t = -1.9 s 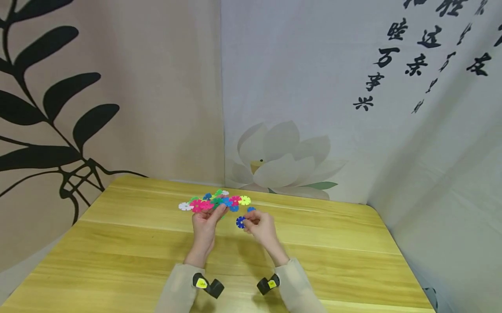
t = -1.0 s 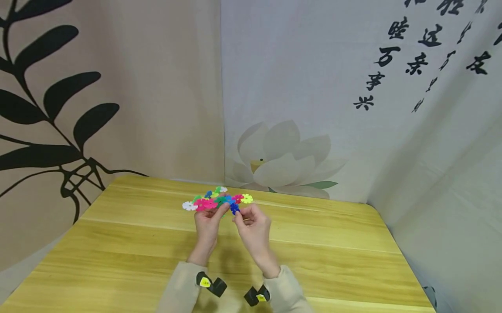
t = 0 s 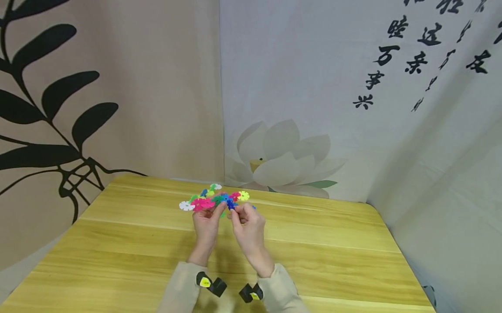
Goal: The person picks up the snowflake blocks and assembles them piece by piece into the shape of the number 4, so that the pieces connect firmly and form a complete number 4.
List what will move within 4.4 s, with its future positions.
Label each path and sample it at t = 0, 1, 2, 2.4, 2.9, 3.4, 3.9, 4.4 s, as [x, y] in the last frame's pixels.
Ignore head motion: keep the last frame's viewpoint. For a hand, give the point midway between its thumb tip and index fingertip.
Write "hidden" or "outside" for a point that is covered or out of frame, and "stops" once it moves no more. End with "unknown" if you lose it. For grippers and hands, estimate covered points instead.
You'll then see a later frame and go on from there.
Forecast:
light blue snowflake block: [254, 207] hidden [251, 210] [251, 214] [242, 223] [237, 221] [231, 221] [231, 219]
right hand: [227, 210] [236, 207] [246, 212] [247, 217] [239, 221] [235, 223] [229, 224] [229, 222]

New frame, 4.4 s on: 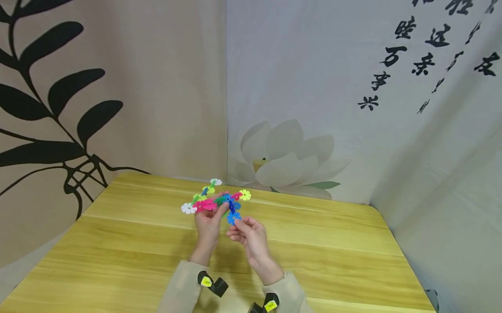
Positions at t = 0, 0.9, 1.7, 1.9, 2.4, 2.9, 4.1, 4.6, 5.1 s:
multicolored snowflake block assembly: [215, 203] [215, 204] [217, 201] [218, 201] [220, 201] [224, 201] [220, 193] [219, 201] [222, 202]
left hand: [221, 197] [222, 196] [223, 193] [224, 194] [227, 195] [232, 198] [227, 191] [228, 194] [231, 196]

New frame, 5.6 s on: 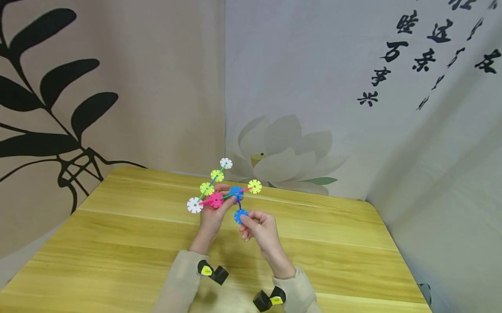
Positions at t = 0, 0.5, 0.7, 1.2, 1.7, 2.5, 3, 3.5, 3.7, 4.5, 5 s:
multicolored snowflake block assembly: [220, 198] [221, 200] [223, 201] [223, 201] [228, 204] [215, 201] [210, 201] stops
dark blue snowflake block: [239, 204] [241, 205] [243, 205] [242, 202] [245, 208] [231, 206] [225, 206] stops
light blue snowflake block: [241, 217] [242, 216] [243, 215] [242, 213] [246, 218] [230, 215] [224, 214] stops
light blue snowflake block: [236, 203] [236, 203] [236, 203] [236, 203] [236, 203] [236, 203] [236, 203] [234, 205] [235, 208] [235, 213] [243, 214]
left hand: [228, 192] [232, 195] [232, 196] [232, 195] [238, 204] [225, 202] [218, 202] [216, 202] stops
right hand: [236, 220] [237, 218] [238, 217] [236, 215] [240, 220] [239, 209] [232, 205] [230, 205] [230, 208] [228, 212] [237, 208]

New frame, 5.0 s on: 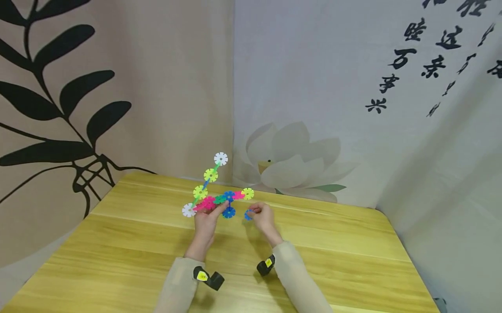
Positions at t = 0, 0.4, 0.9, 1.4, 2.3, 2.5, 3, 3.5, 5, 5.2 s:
multicolored snowflake block assembly: [213, 201] [218, 202] [225, 203] [227, 204] [224, 205] [224, 206] [224, 205] [214, 201] stops
dark blue snowflake block: [230, 204] [233, 206] [240, 208] [241, 210] [237, 213] [238, 214] [238, 213] [229, 208] stops
light blue snowflake block: [228, 212] [232, 213] [238, 215] [239, 217] [235, 221] [237, 221] [238, 220] [229, 216] stops
light blue snowflake block: [248, 215] [265, 195] [251, 191] [246, 194] [240, 196] [240, 198] [240, 196] [229, 191] stops
left hand: [221, 203] [227, 202] [233, 205] [235, 205] [231, 207] [232, 208] [232, 207] [222, 204] stops
right hand: [244, 210] [261, 191] [248, 187] [241, 189] [233, 195] [233, 196] [236, 193] [243, 198] [229, 213] [238, 209]

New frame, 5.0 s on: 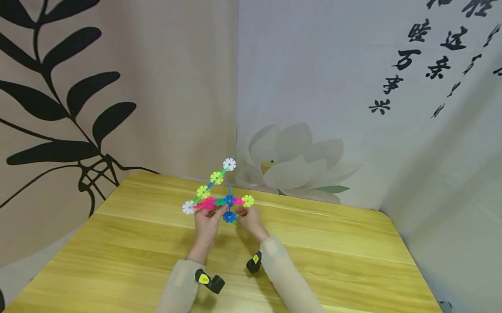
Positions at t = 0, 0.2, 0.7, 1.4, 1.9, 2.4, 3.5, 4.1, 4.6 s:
multicolored snowflake block assembly: [215, 202] [214, 202] [217, 203] [229, 204] [231, 204] [233, 206] [241, 209] [257, 218] hidden
dark blue snowflake block: [230, 209] [229, 209] [232, 210] [242, 212] [245, 213] [247, 216] [254, 219] [269, 230] hidden
light blue snowflake block: [229, 217] [228, 216] [232, 218] [241, 220] [243, 220] [244, 223] [252, 227] [268, 237] hidden
light blue snowflake block: [231, 190] [229, 190] [234, 192] [246, 195] [248, 197] [250, 200] [258, 202] [272, 212] hidden
green snowflake block: [236, 218] [241, 211] [259, 189] [253, 186] [251, 188] [252, 191] [259, 193] [274, 204] hidden
left hand: [223, 204] [222, 204] [226, 205] [237, 207] [238, 207] [240, 210] [247, 214] [233, 210] unknown
right hand: [232, 213] [240, 209] [257, 187] [252, 183] [250, 184] [252, 190] [256, 211] [270, 221] unknown

